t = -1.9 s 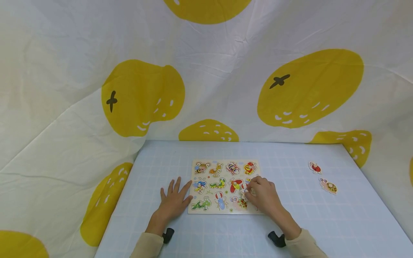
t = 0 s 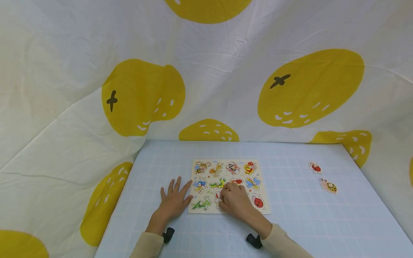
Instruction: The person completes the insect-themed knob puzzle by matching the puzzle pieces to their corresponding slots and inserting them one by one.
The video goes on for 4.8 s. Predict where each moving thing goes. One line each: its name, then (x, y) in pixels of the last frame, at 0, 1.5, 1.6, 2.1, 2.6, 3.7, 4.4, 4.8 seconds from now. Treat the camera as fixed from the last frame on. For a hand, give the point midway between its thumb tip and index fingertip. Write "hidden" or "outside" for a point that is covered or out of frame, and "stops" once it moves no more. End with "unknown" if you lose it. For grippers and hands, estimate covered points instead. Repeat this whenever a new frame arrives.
right hand: (221, 204) (227, 195) (228, 194) (238, 188) (253, 183) (288, 179) (310, 180) (325, 182)

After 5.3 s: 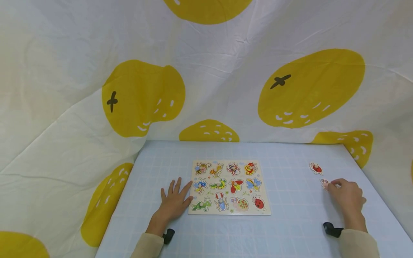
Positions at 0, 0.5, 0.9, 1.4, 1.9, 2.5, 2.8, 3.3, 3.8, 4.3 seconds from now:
snail puzzle piece: (328, 186) (329, 186) (329, 186) (329, 186) (321, 185) (304, 180) (297, 179) (282, 181) (267, 186) (255, 192)
right hand: (334, 187) (335, 188) (335, 189) (335, 190) (329, 188) (308, 183) (300, 181) (285, 183) (270, 188) (257, 194)

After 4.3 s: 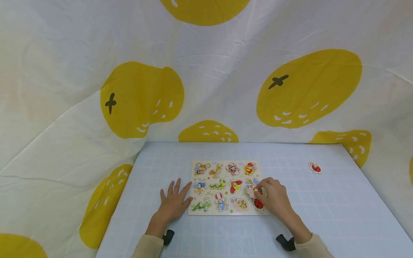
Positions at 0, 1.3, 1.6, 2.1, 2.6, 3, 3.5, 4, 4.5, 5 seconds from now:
snail puzzle piece: (254, 192) (239, 204) stops
right hand: (256, 194) (241, 207) (240, 208) (240, 207) (240, 207) (239, 208) (242, 202) (258, 185) (277, 173) (297, 168)

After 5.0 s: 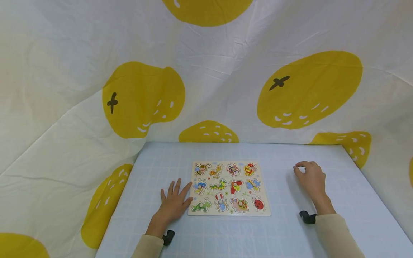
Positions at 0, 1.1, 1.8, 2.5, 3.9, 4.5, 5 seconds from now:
red ladybug puzzle piece: hidden (314, 168) (313, 167) (310, 166) (277, 174) (267, 186) (261, 195)
right hand: (298, 168) (320, 168) (318, 168) (315, 168) (279, 176) (268, 189) (263, 198)

